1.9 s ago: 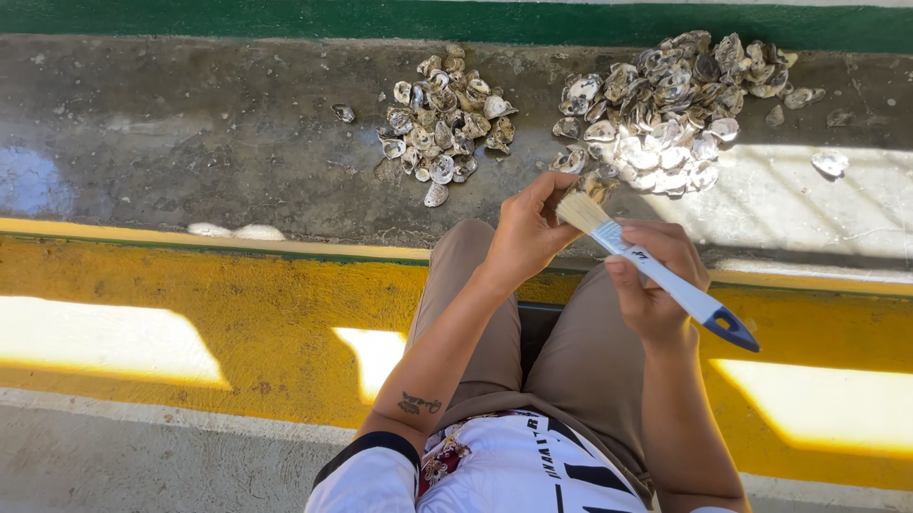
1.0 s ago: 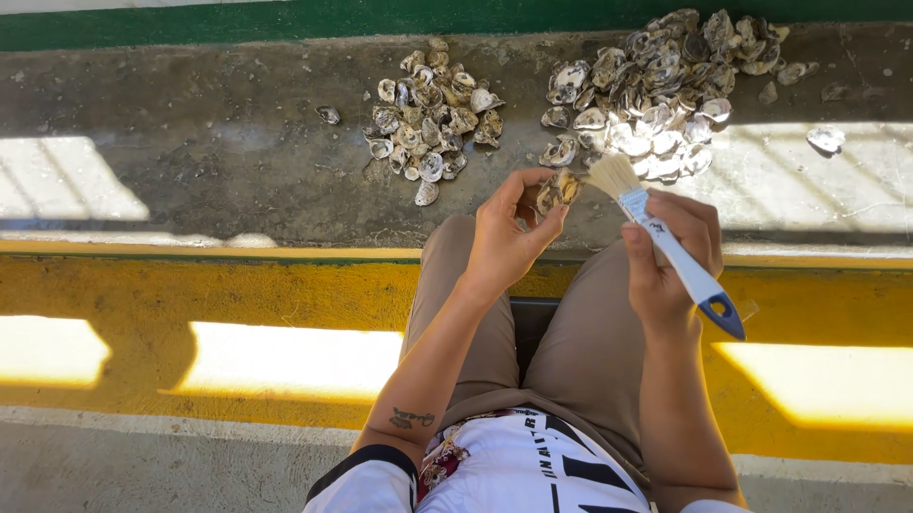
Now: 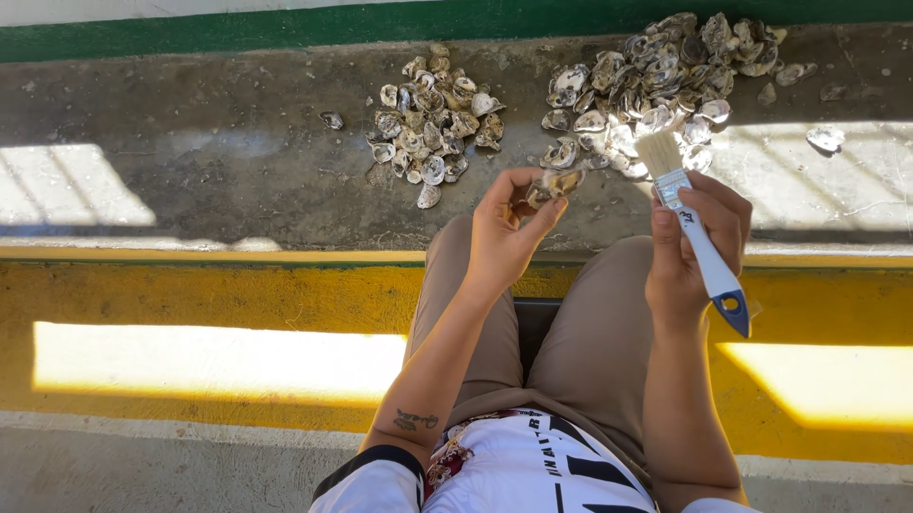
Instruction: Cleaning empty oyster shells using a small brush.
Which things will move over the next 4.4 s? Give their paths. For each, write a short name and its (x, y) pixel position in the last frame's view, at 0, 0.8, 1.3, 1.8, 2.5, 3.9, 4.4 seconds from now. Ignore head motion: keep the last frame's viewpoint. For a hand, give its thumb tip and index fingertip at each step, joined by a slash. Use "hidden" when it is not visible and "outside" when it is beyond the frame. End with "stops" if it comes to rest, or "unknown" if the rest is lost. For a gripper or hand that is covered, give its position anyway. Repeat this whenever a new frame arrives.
small paintbrush with white and blue handle: (690, 231) (671, 259) (673, 263) (683, 275) (746, 288) (566, 186) (562, 239)
blue-grey and brown oyster shell: (555, 185) (564, 195) (567, 206) (566, 209) (467, 228) (414, 126) (414, 126)
oval oyster shell with speckled grey back: (562, 154) (562, 154) (562, 154) (562, 154) (562, 154) (554, 173) (521, 236)
left hand: (560, 203)/(551, 179) (539, 205)/(540, 202) (545, 211)/(539, 209) (543, 214)/(540, 211) (468, 241)/(453, 236) (490, 228)/(497, 221) (513, 226)/(537, 223)
right hand: (664, 208)/(682, 193) (631, 229)/(656, 218) (642, 236)/(663, 230) (646, 252)/(663, 240) (720, 266)/(722, 266) (569, 188)/(571, 182) (552, 248)/(531, 223)

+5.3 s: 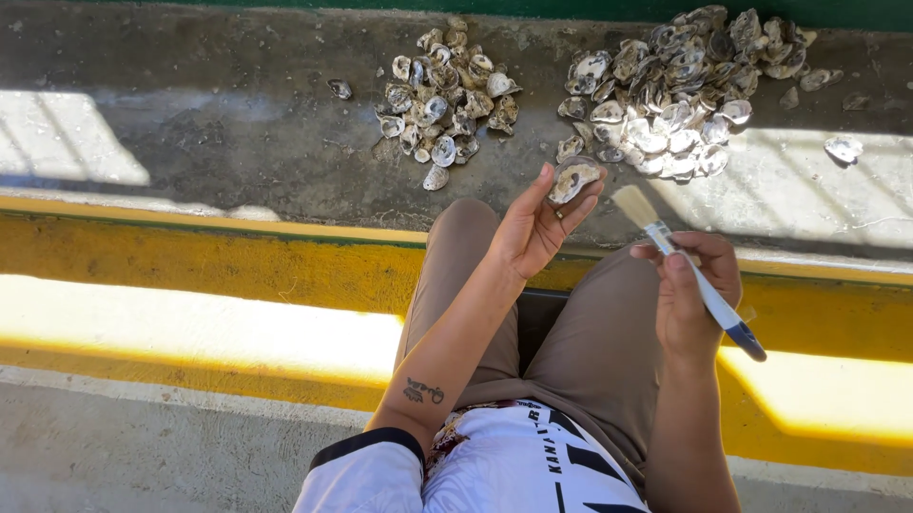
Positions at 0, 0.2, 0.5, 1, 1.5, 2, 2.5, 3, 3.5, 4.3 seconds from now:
small paintbrush with white and blue handle: (685, 266) (642, 269) (668, 251) (660, 251) (665, 247) (655, 261) (636, 269) (626, 269) (614, 284) (669, 258)
oval oyster shell with speckled grey back: (575, 182) (595, 188) (588, 195) (582, 195) (577, 190) (572, 195) (575, 199) (573, 200) (578, 181) (585, 190)
left hand: (546, 166)/(581, 165) (568, 181)/(595, 183) (566, 186)/(576, 190) (567, 187)/(577, 184) (559, 187)/(574, 182) (553, 192)/(572, 183) (558, 188)/(579, 169) (553, 188)/(579, 183) (554, 188)/(569, 168) (560, 193)/(575, 178)
right hand: (684, 256)/(690, 237) (624, 260)/(627, 246) (642, 232)/(660, 222) (636, 237)/(654, 224) (643, 230)/(661, 218) (634, 240)/(656, 230) (620, 249)/(639, 239) (605, 254)/(626, 244) (596, 268)/(605, 259) (642, 237)/(659, 236)

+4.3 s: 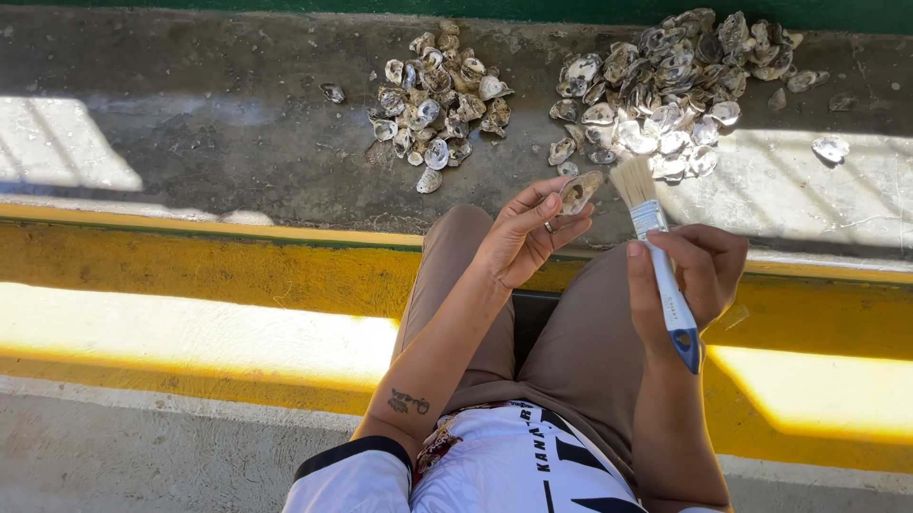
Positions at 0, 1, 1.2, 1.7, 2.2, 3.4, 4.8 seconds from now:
small paintbrush with white and blue handle: (660, 259) (677, 251) (697, 271) (671, 250) (669, 249) (629, 283) (644, 274)
oval oyster shell with speckled grey back: (578, 192) (577, 192) (565, 184) (560, 196) (566, 205) (559, 202) (547, 205)
left hand: (553, 197)/(567, 182) (564, 210)/(567, 183) (564, 213)/(547, 173) (566, 224)/(544, 170) (574, 230)/(552, 166) (551, 227)/(564, 181) (530, 190)/(549, 170)
right hand: (634, 239)/(650, 238) (650, 235)/(670, 230) (675, 251)/(694, 249) (639, 234)/(655, 229) (642, 229)/(655, 232) (605, 263)/(620, 256) (636, 254)/(649, 250)

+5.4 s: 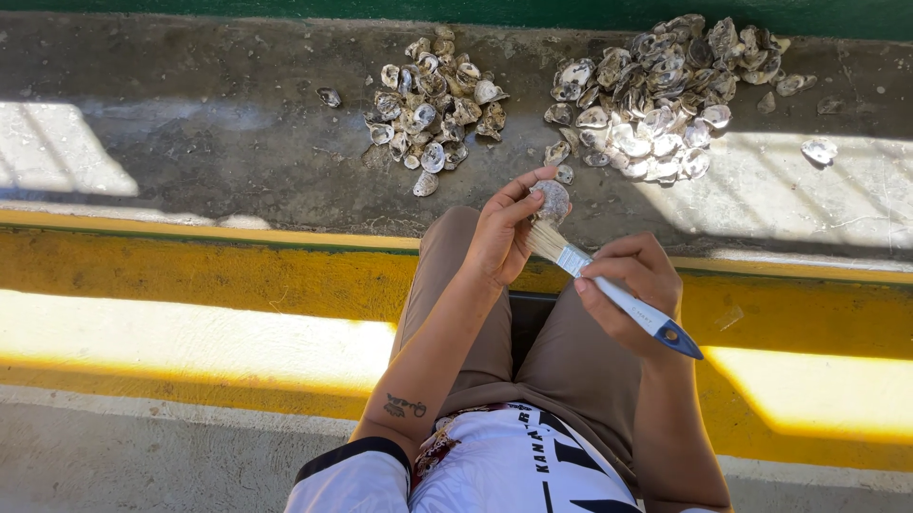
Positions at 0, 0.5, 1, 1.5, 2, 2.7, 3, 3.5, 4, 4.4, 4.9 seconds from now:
small paintbrush with white and blue handle: (611, 289) (616, 284) (609, 278) (623, 274) (641, 257) (668, 246) (683, 247) (582, 172) (587, 164) (599, 226) (679, 253)
oval oyster shell with speckled grey back: (551, 202) (554, 200) (535, 180) (543, 182) (548, 191) (528, 214) (434, 144) hidden hidden hidden hidden
elongated oyster shell with dark inner spot: (556, 152) (556, 152) (556, 152) (556, 152) (556, 152) (556, 152) (556, 152) (556, 152) (564, 153) (570, 190) (565, 203)
left hand: (539, 193)/(552, 172) (546, 194)/(550, 163) (530, 184)/(517, 162) (537, 193)/(525, 167) (537, 195)/(532, 169) (527, 210)/(527, 186) (437, 144)/(425, 118) (519, 223)/(526, 213) (522, 233)/(531, 225) (547, 202)/(551, 175) (540, 204)/(561, 192)
right hand: (582, 276)/(591, 269) (582, 277)/(590, 269) (590, 261)/(607, 255) (594, 263)/(610, 257) (614, 244)/(628, 244) (646, 228)/(657, 226) (666, 234)/(674, 236) (568, 176)/(562, 151) (577, 162)/(583, 154) (580, 201)/(579, 203) (704, 239)/(657, 237)

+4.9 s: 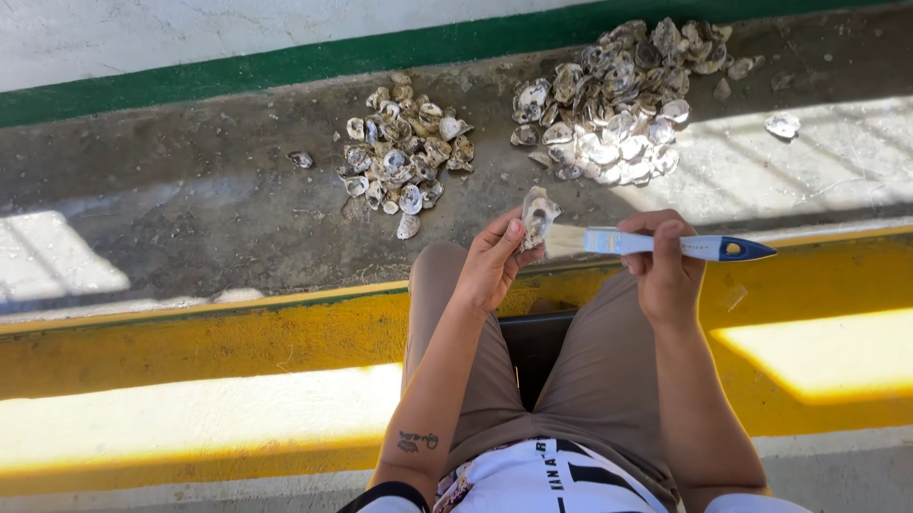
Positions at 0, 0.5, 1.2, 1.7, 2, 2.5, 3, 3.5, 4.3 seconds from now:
small paintbrush with white and blue handle: (656, 245) (631, 256) (635, 277) (621, 284) (637, 268) (631, 273) (626, 265) stops
elongated oyster shell with dark inner spot: (538, 217) (544, 234) (544, 224) (546, 215) (537, 213) (545, 214) stops
left hand: (514, 222)/(532, 205) (512, 226)/(541, 218) (513, 218)/(547, 223) (518, 221)/(540, 201) (516, 220)/(535, 197) (511, 219)/(538, 204) (516, 217)/(546, 205) stops
right hand: (676, 228)/(632, 233) (626, 234)/(604, 244) (635, 270)/(622, 257) (602, 271)/(594, 260) (629, 258)/(620, 242) (624, 262)/(612, 255) (615, 254)/(611, 241) (613, 243)/(620, 231) (611, 250)/(614, 243)

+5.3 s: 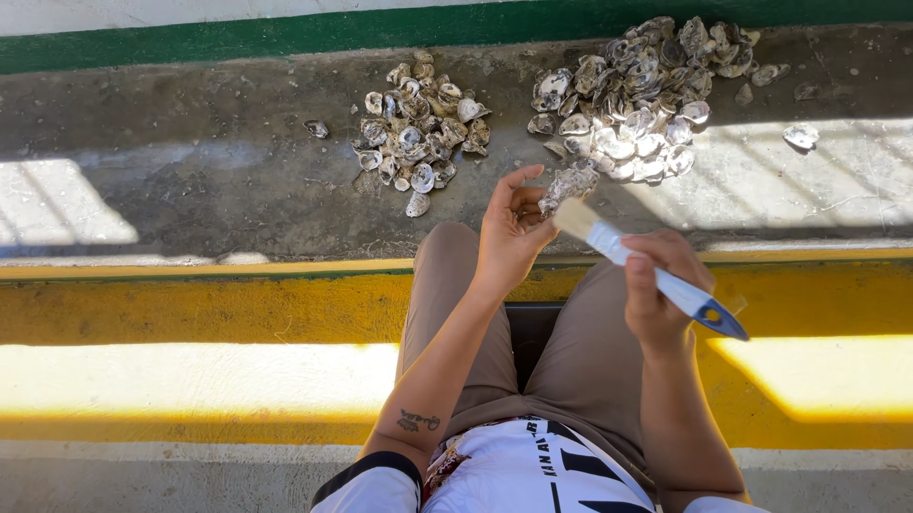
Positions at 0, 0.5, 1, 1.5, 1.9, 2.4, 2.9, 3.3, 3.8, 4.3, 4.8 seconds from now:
small paintbrush with white and blue handle: (649, 269) (633, 269) (638, 252) (611, 257) (601, 260) (600, 248) (629, 238) (647, 231) (636, 245) (615, 275) (605, 270)
elongated oyster shell with dark inner spot: (569, 188) (567, 195) (564, 197) (554, 199) (551, 201) (549, 201) (549, 199) (546, 195) (542, 195) (539, 189) (539, 187)
left hand: (561, 223)/(539, 170) (558, 223)/(538, 171) (554, 225)/(546, 181) (537, 223)/(533, 172) (537, 222)/(532, 168) (533, 220)/(530, 166) (533, 221)/(526, 165) (543, 220)/(536, 181) (544, 223)/(533, 185) (516, 197)/(530, 181) (515, 199)/(526, 185)
right hand: (635, 251)/(632, 242) (613, 251)/(617, 246) (622, 232)/(624, 227) (583, 246)/(590, 234) (575, 252)/(579, 237) (578, 244)/(583, 228) (607, 229)/(615, 215) (629, 219)/(636, 207) (620, 241)/(618, 223) (596, 263)/(589, 256) (585, 267)/(582, 255)

